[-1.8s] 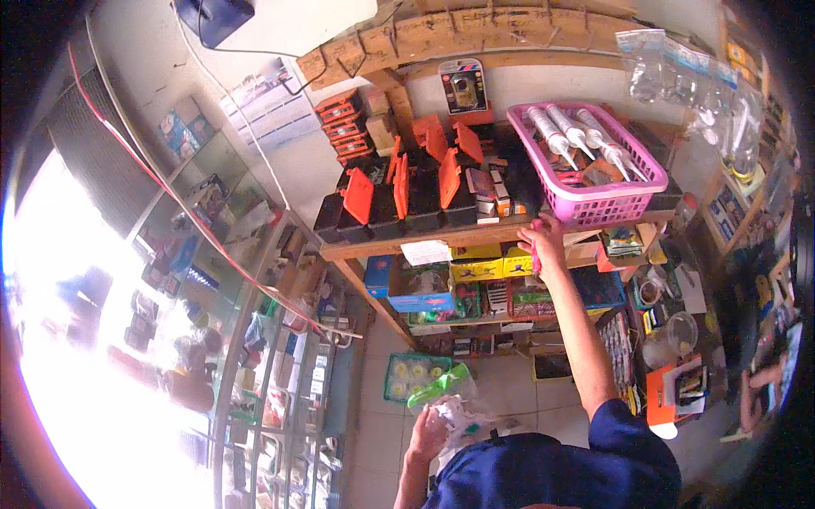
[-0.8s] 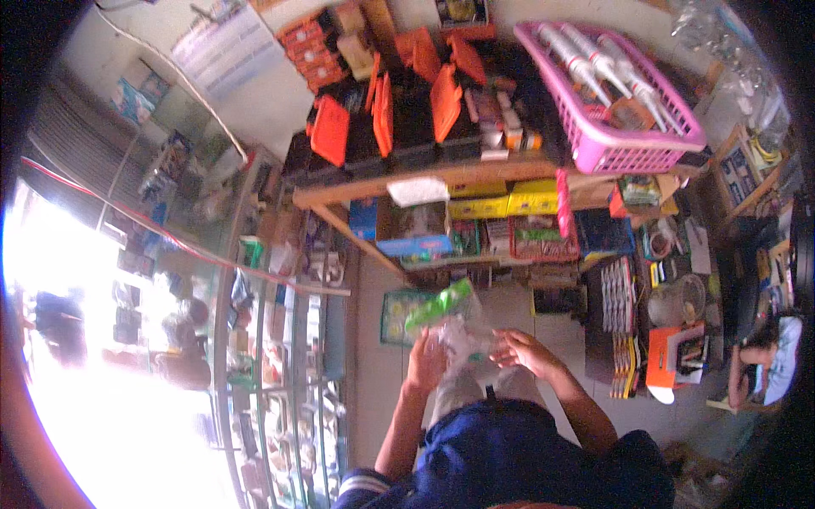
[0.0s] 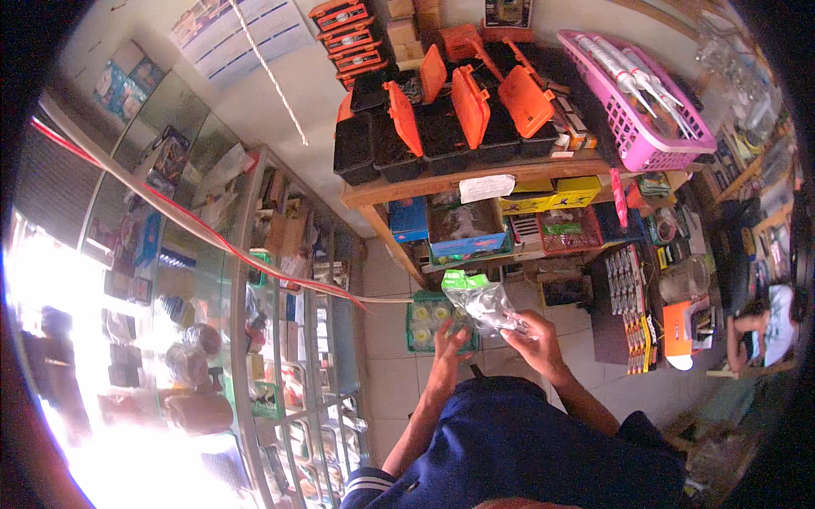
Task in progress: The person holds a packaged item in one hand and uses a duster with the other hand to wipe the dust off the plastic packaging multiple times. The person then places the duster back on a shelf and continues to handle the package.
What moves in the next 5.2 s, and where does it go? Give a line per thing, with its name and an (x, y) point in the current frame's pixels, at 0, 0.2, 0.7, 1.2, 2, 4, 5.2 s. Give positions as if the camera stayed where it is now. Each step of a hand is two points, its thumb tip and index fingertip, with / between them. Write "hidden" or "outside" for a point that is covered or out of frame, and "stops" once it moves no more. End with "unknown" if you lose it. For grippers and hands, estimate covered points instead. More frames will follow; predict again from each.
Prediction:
clear packet of white parts with green header: (483, 304) (449, 315) (446, 304) (465, 290) (458, 219) (468, 220) (468, 220)
left hand: (458, 333)/(451, 321) (464, 335)/(468, 315) (428, 323)/(449, 303) (439, 291)/(467, 290) (432, 285)/(448, 278) (465, 335)/(482, 336) (450, 393)/(442, 394)
right hand: (505, 335)/(508, 315) (481, 352)/(477, 334) (503, 323)/(515, 300) (487, 323)/(488, 312) (472, 219)/(478, 196) (545, 346)/(549, 338) (554, 195)/(552, 202)

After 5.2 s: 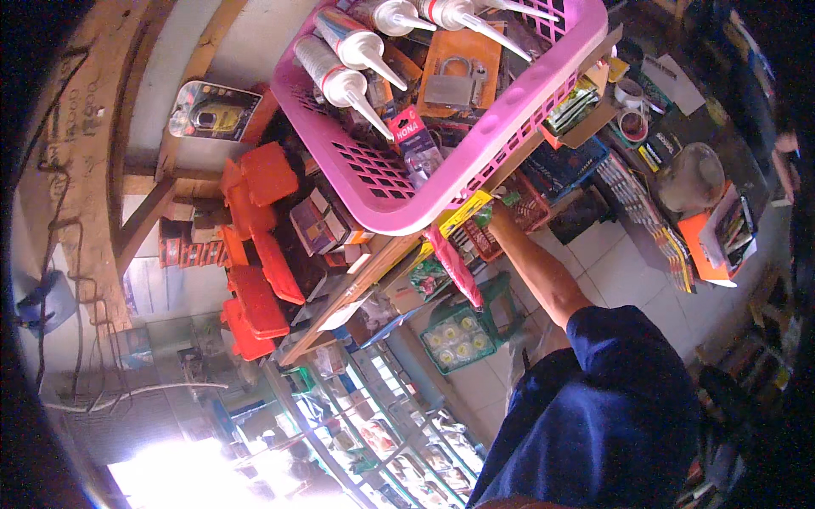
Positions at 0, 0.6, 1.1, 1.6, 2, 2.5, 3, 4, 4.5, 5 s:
black feather duster with pink handle: (439, 244) (439, 244) (439, 244) (439, 244) (439, 244) (439, 244) (439, 244) (439, 244) (439, 244) (387, 246)
clear packet of cream tap with green header: (494, 209) (496, 214) (497, 219) (529, 234) (572, 309) (554, 369) (474, 385) (517, 395) (502, 418) (514, 410)
left hand: (482, 403)/(482, 401) (478, 415)/(477, 413) (485, 420)/(483, 416) (490, 397)/(487, 388) (501, 357)/(518, 339) (542, 378)/(544, 348) (497, 384)/(480, 372) (485, 399)/(504, 359) (477, 421)/(497, 377) (479, 409)/(507, 375)
right hand: (473, 175)/(480, 178) (480, 180)/(488, 182) (501, 188)/(507, 188) (539, 225)/(539, 225) (590, 291)/(586, 282) (570, 334)/(575, 329) (549, 319)/(535, 302) (540, 367)/(533, 355) (503, 271)/(499, 242) (456, 275)/(450, 253)

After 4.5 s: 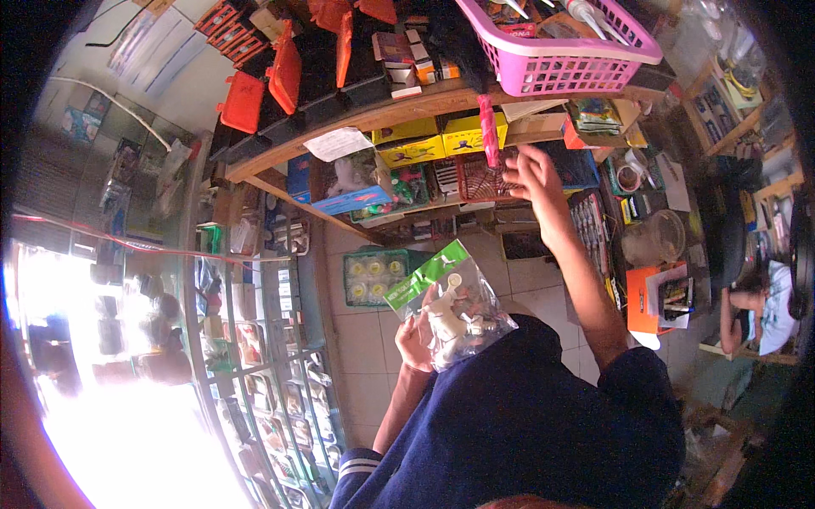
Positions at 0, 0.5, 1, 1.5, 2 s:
black feather duster with pink handle: (475, 74) (476, 69) (415, 243) (428, 274) (436, 285)
clear packet of cream tap with green header: (452, 309) (457, 318) (376, 286) (394, 231) (366, 249)
left hand: (409, 317)/(445, 285) (406, 317)/(449, 294) (355, 288)/(378, 272) (349, 258)/(371, 227) (334, 276)/(360, 249)
right hand: (520, 161)/(516, 153) (497, 129)/(492, 121) (495, 325)/(503, 314) (496, 329)/(501, 309) (507, 312)/(502, 308)

